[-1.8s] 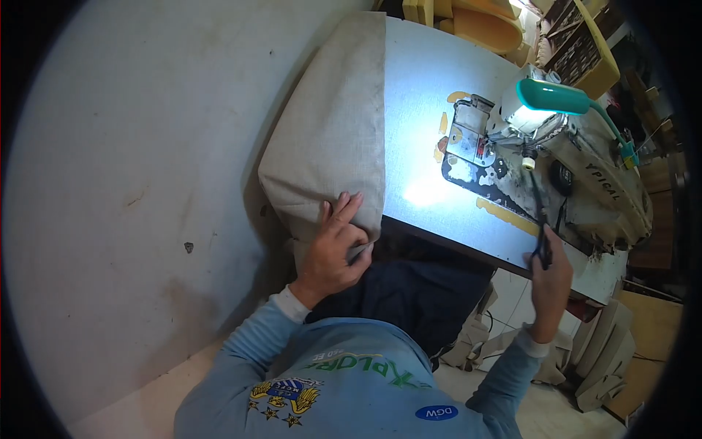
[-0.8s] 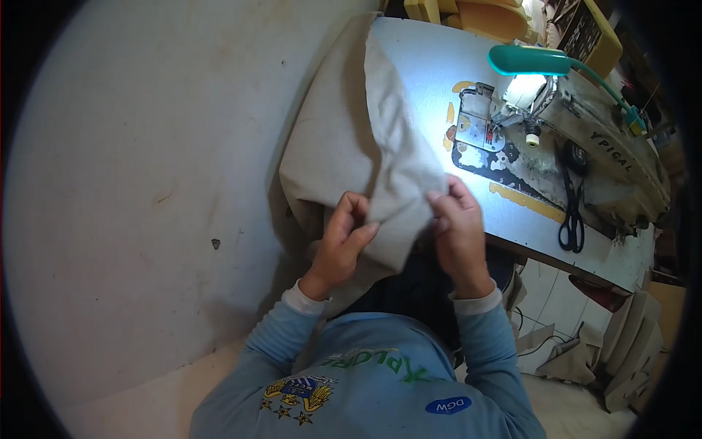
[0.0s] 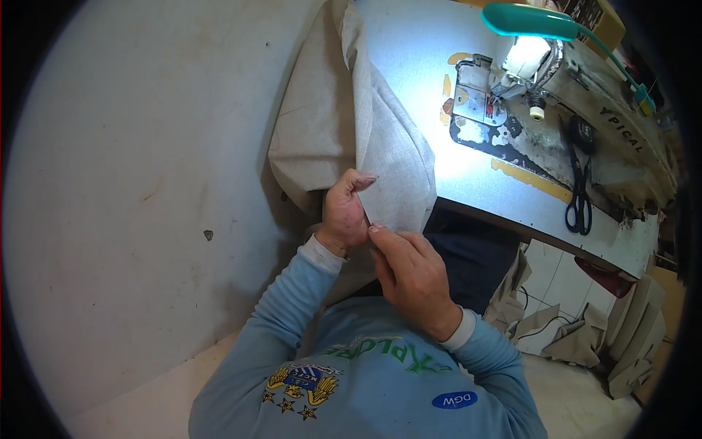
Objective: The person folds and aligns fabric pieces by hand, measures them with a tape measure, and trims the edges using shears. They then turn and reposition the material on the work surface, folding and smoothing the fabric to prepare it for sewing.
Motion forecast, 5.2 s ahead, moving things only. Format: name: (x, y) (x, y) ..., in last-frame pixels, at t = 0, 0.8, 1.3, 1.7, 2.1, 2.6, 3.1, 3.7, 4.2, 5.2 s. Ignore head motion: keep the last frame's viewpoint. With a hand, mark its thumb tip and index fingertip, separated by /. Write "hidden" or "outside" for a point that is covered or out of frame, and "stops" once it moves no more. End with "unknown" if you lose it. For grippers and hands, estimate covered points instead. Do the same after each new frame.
large beige fabric piece: (351, 137) (354, 133) (336, 138) (337, 132) (329, 135) (329, 135) (327, 147) (332, 133) stops
black tape measure: (582, 134) (582, 134) (563, 154) (537, 179) (444, 197) (508, 175) (478, 167) (459, 165) stops
left hand: (355, 174)/(381, 168) (344, 178)/(395, 158) (350, 175)/(383, 155) (385, 181)/(382, 153) (397, 197)/(416, 175) (385, 199)/(390, 158) (348, 189)/(375, 167) (328, 186)/(364, 163) (324, 187)/(364, 163) (320, 186)/(359, 162)
right hand: (379, 255)/(376, 231) (493, 182)/(498, 165) (565, 113)/(586, 100) (530, 189)/(536, 150) (439, 214)/(443, 175) (504, 194)/(489, 157) (477, 186)/(455, 152) (456, 186)/(432, 154) stops

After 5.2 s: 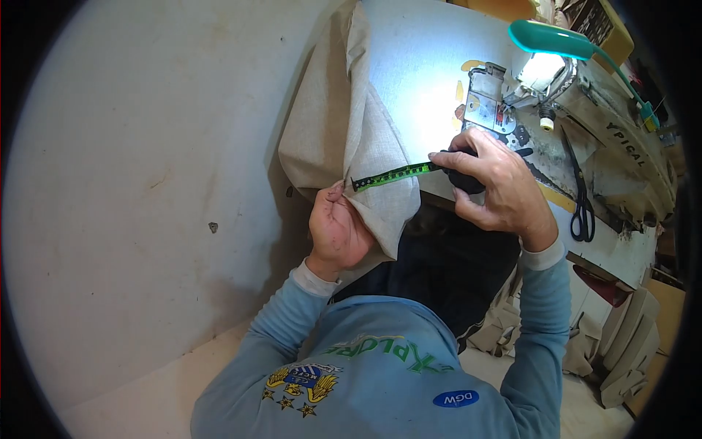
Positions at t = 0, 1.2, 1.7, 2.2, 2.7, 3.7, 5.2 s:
large beige fabric piece: (346, 132) (340, 126) (338, 133) (278, 218) (431, 329) (398, 283) (398, 283)
black tape measure: (466, 172) (582, 159) (588, 159) stops
left hand: (332, 183)/(372, 162) (395, 199)/(393, 169) (395, 245)/(407, 201) (175, 264)/(186, 232) (326, 129)/(278, 118) (306, 102)/(296, 110) (299, 105)/(284, 103)
right hand: (464, 191)/(441, 158) (581, 158)/(583, 135) (406, 155)/(376, 122) (312, 267)/(299, 263) (512, 318)/(505, 290) (485, 264)/(488, 263) (502, 276)/(505, 272)

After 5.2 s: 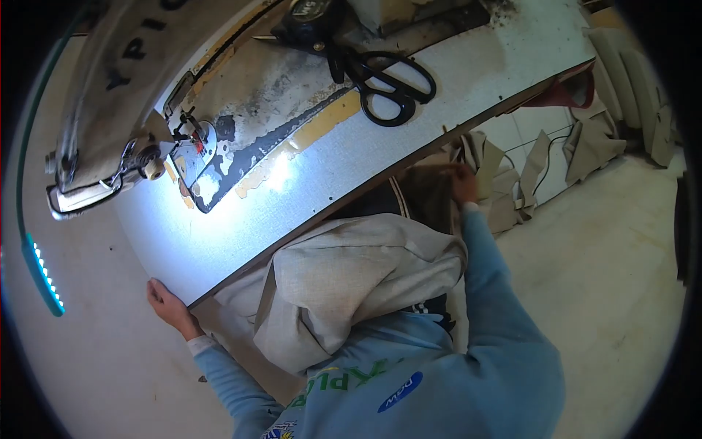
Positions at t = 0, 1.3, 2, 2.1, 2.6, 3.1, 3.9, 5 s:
large beige fabric piece: (351, 280) (219, 290) (207, 293) (205, 294) (193, 296) (218, 310) (157, 314) (174, 397)
right hand: (446, 171)/(447, 163) (327, 387)/(298, 367) (132, 397)/(87, 375) (185, 363)/(127, 329) (169, 284)/(164, 274) (235, 381)/(190, 366) unknown

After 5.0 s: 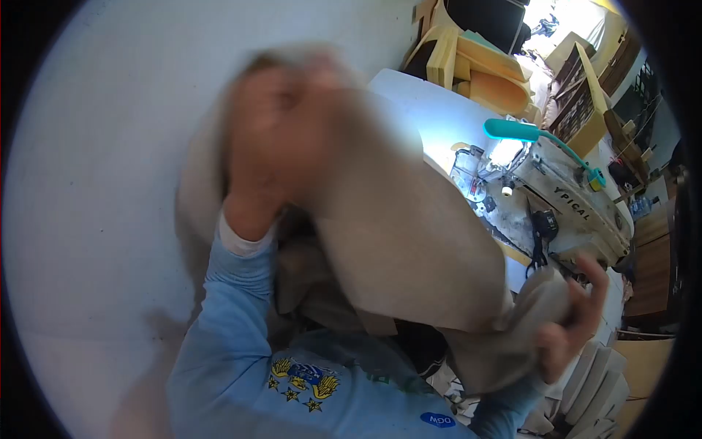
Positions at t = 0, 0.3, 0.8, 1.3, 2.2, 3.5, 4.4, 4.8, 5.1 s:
large beige fabric piece: (400, 236) (372, 181) (333, 210) (385, 236) (364, 214) (294, 224) (404, 257) (403, 239) (395, 260)
left hand: (329, 94)/(313, 83) (407, 203)/(400, 185) (324, 165)/(324, 138) (399, 181)/(402, 168) (356, 113)/(361, 125) (384, 305)/(408, 295) (407, 210)/(418, 161) (393, 110)/(390, 75) (441, 235)/(448, 223)
right hand: (562, 316)/(588, 255) (485, 230)/(480, 229) (423, 318)/(432, 330) (456, 243)/(498, 193) (449, 291)/(448, 290) (356, 146)/(353, 137) (460, 243)/(464, 236) (475, 265)/(474, 254) (457, 239)/(454, 223)

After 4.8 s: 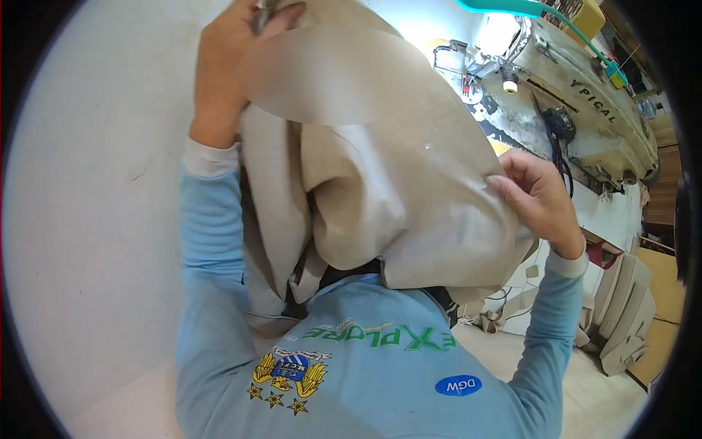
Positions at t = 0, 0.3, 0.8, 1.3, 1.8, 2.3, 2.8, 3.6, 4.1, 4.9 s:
large beige fabric piece: (384, 176) (376, 211) (387, 223) (393, 195) (382, 147) (367, 174) (257, 176) (293, 214) (156, 252) (115, 385)
left hand: (318, 14)/outside (433, 161)/(440, 142) (424, 166)/(439, 124) (376, 87)/(379, 29) (274, 21)/(268, 18) (322, 19)/outside (148, 136)/(146, 110) (172, 135)/(169, 121) unknown
right hand: (489, 188)/(485, 173) (458, 162)/(448, 142) (439, 172)/(433, 151) (476, 191)/(469, 179) (532, 185)/(530, 153) (475, 326)/(426, 245) (217, 105)/(218, 65) (226, 169)/(235, 124) (303, 152)/(294, 117) (501, 331)/(496, 309)

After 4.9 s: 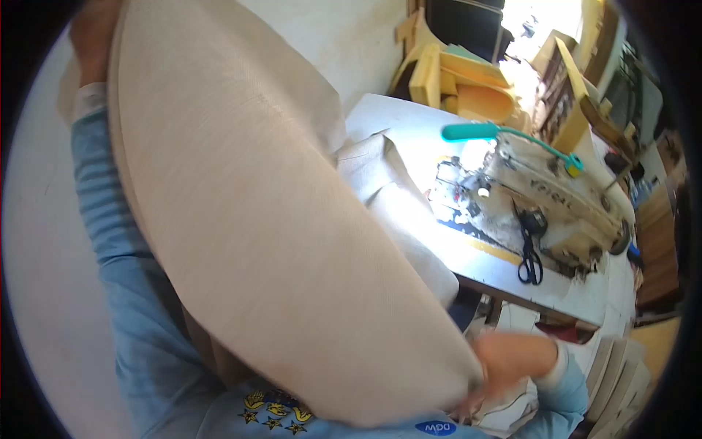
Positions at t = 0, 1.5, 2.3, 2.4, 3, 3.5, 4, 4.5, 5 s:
large beige fabric piece: (280, 225) (406, 247) (360, 264) (376, 265) (378, 276) (353, 283) (354, 282) (333, 261) (307, 258)
right hand: (460, 370)/(456, 353) (548, 392)/(555, 390) (424, 346)/(414, 339) (448, 331)/(449, 314) (488, 336)/(498, 303) (358, 216)/(358, 217) (363, 217)/(365, 218) (374, 239)/(378, 233) (371, 321)/(360, 300)

